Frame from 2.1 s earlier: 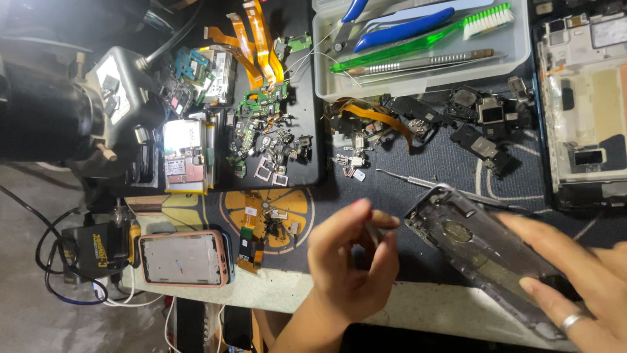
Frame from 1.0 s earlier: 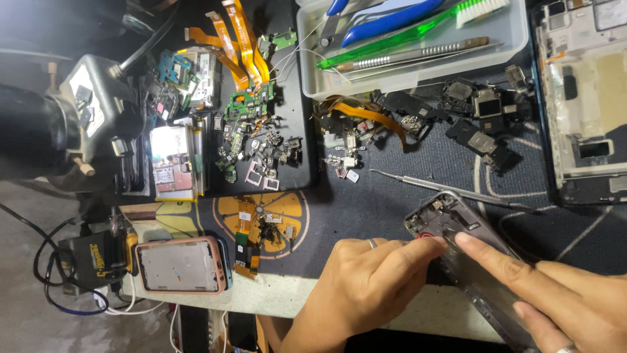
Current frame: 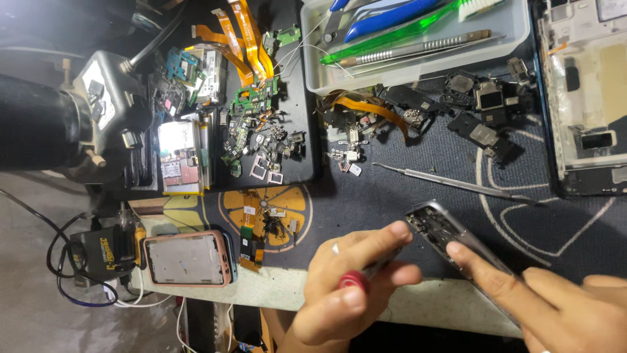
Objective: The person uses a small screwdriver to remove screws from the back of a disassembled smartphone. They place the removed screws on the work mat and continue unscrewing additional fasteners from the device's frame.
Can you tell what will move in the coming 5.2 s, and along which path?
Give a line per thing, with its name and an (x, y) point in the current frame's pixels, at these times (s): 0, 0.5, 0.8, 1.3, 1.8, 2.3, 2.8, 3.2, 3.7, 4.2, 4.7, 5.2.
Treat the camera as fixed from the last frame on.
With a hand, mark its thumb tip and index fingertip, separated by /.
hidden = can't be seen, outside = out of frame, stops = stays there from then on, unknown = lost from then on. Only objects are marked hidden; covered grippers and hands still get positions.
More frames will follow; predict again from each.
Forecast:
gray smartphone back housing: (472, 263) (472, 260) (471, 260) (471, 262) (470, 263) (471, 263) (469, 263) (469, 269) (467, 263) (468, 255) (463, 248) (464, 248)
small screwdriver with red cap: (372, 267) (386, 260) (388, 259) (394, 254) (391, 256) (393, 256) (392, 260) (410, 254) (413, 241) (411, 246) stops
left hand: (410, 263)/(356, 284) (434, 253)/(380, 274) (436, 250)/(382, 268) (435, 246)/(399, 261) (435, 251)/(390, 262) (435, 248)/(394, 263) (437, 247)/(402, 265) (425, 254)/(421, 258) (410, 247)/(414, 250) (414, 248)/(410, 254) (426, 245)/(412, 254) (419, 250)/(408, 260)
right hand: (527, 299)/(462, 257) (523, 310)/(452, 260) (527, 306)/(450, 261) (516, 310)/(451, 264) (516, 313)/(452, 268) (514, 311)/(450, 265) (512, 314)/(452, 268) (512, 317)/(456, 266) (507, 325)/(456, 267) (512, 318)/(458, 263) (500, 307)/(455, 243) (503, 309)/(456, 252)

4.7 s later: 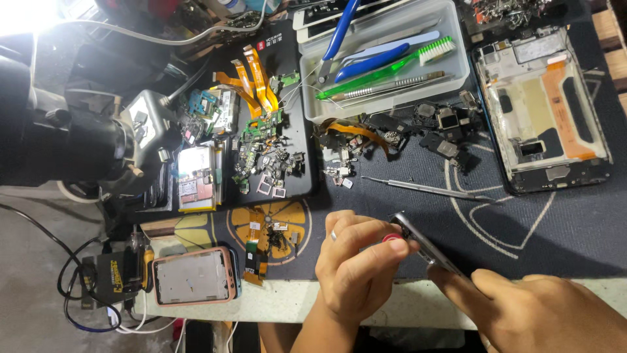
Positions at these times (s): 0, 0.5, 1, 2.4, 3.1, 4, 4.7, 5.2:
gray smartphone back housing: (449, 267) (450, 267) (448, 266) (452, 266) (444, 250) (441, 251) (440, 271) (419, 276)
small screwdriver with red cap: (395, 239) (395, 239) (391, 236) (390, 235) (340, 212) (383, 227) (326, 238) (301, 288)
left hand: (409, 241)/(397, 239) (405, 248)/(394, 247) (410, 244)/(395, 242) (399, 240)/(389, 239) (341, 214)/(304, 192) (379, 223)/(343, 201) (319, 232)/(286, 211) (304, 295)/(262, 297)
right hand: (487, 321)/(441, 262) (490, 323)/(444, 271) (495, 329)/(442, 265) (500, 333)/(440, 266) (462, 277)/(431, 243) (442, 261)/(442, 245) (449, 276)/(454, 245) (413, 307)/(390, 272)

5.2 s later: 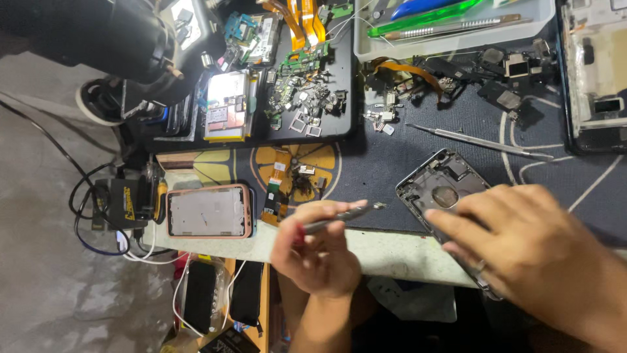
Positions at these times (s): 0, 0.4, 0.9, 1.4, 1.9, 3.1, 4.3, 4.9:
gray smartphone back housing: (462, 221) (454, 210) (455, 209) (456, 210) (456, 215) (459, 218) stops
small screwdriver with red cap: (338, 218) (369, 222) (379, 217) (368, 222) (366, 219) (365, 219) (375, 227) (365, 226)
left hand: (339, 226)/(296, 220) (374, 226)/(345, 227) (385, 220)/(363, 221) (386, 219)/(345, 226) (383, 218)/(341, 222) (388, 220)/(342, 220) (399, 228)/(355, 224) (386, 224)/(339, 228)
right hand: (449, 252)/(431, 214) (459, 248)/(424, 214) (455, 248)/(424, 215) (443, 253)/(425, 214) (453, 255)/(425, 216) (451, 255)/(429, 216) (449, 240)/(432, 214) (435, 240)/(433, 215)

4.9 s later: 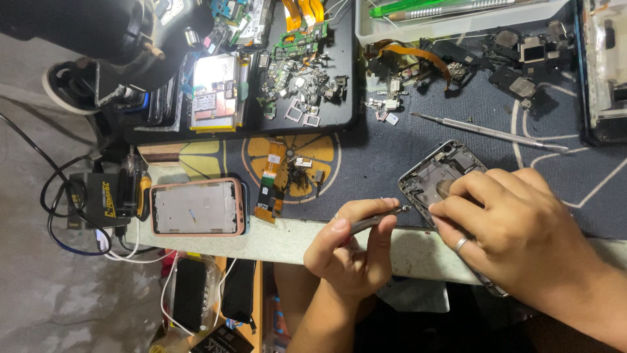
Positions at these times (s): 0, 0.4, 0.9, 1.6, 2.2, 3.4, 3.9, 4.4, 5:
gray smartphone back housing: (464, 216) (464, 216) (465, 216) (465, 217) (460, 206) (463, 208) (461, 208) (480, 222) (480, 222)
small screwdriver with red cap: (370, 221) (374, 221) (373, 225) (367, 225) (362, 217) (367, 216) (365, 217) (360, 218) (346, 222)
small dark phone component: hidden hidden hidden hidden hidden hidden hidden (425, 197) (439, 179)
left hand: (391, 218)/(343, 222) (396, 219)/(348, 223) (393, 223)/(345, 229) (388, 222)/(339, 228) (385, 213)/(337, 219) (391, 213)/(345, 218) (391, 214)/(341, 219) (384, 216)/(334, 221) (371, 218)/(317, 225)
right hand: (441, 234)/(439, 209) (440, 227)/(447, 211) (441, 219)/(452, 206) (433, 222)/(436, 208) (425, 221)/(427, 204) (428, 224)/(433, 212) (421, 217)/(435, 204) (433, 205)/(441, 193) (445, 193)/(440, 163)

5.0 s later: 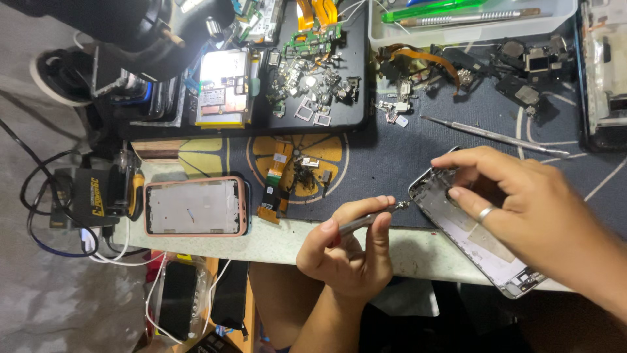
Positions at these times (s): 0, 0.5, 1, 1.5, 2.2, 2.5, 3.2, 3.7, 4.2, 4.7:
gray smartphone back housing: (477, 226) (477, 226) (477, 226) (477, 226) (477, 226) (477, 226) (472, 213) (471, 213) (463, 213) (459, 213)
small screwdriver with red cap: (364, 221) (369, 222) (371, 221) (367, 222) (367, 226) (365, 223) (390, 221) (391, 228) (406, 242) (363, 259)
small dark phone component: (445, 181) (471, 161) (479, 144) hidden hidden hidden hidden hidden hidden hidden
left hand: (386, 217)/(337, 223) (391, 219)/(340, 223) (391, 219)/(344, 224) (390, 223)/(337, 226) (390, 225)/(334, 225) (388, 222)/(331, 223) (406, 219)/(366, 219) (409, 222)/(368, 225) (424, 233)/(388, 236) (383, 256)/(332, 266)
right hand: (452, 195)/(445, 166) (486, 173)/(474, 144) (492, 170)/(485, 134) (429, 121)/(432, 85) (386, 96)/(390, 64) (468, 218)/(482, 183) (433, 229)/(442, 199) (435, 236)/(442, 200) (440, 246)/(438, 209) (443, 246)/(435, 207)

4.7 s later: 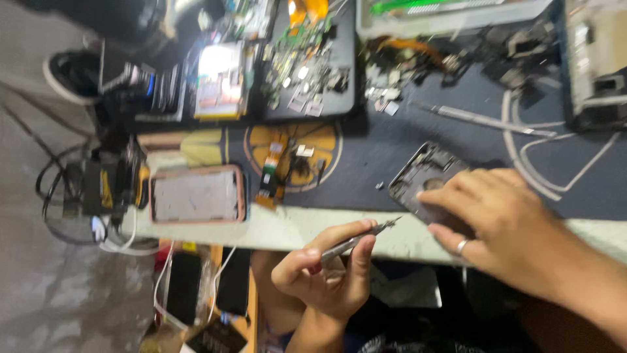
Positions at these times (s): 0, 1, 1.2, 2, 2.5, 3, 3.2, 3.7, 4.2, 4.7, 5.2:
gray smartphone back housing: (451, 201) (488, 182) (486, 184) (481, 184) (480, 184) (476, 186) (462, 193) (453, 196) (449, 192) stops
small screwdriver with red cap: (351, 243) (378, 218) (390, 224) (380, 232) (380, 228) (377, 233) (341, 235) (323, 214) (325, 215) (331, 210) (334, 209)
left hand: (372, 241)/(320, 249) (387, 223)/(334, 223) (402, 224)/(348, 230) (395, 228)/(344, 242) (395, 225)/(343, 237) (392, 230)/(343, 249) (354, 229)/(305, 245) (334, 213)/(281, 214) (338, 209)/(287, 207) (343, 208)/(290, 204) (346, 209)/(292, 207)
right hand: (434, 233)/(426, 195) (484, 212)/(471, 180) (479, 220)/(462, 184) (475, 227)/(457, 188) (472, 228)/(456, 188) (469, 228)/(452, 190) (450, 235)/(438, 200) (440, 227)/(437, 200) (431, 220)/(419, 182) (450, 221)/(429, 198) (429, 219)/(431, 199)

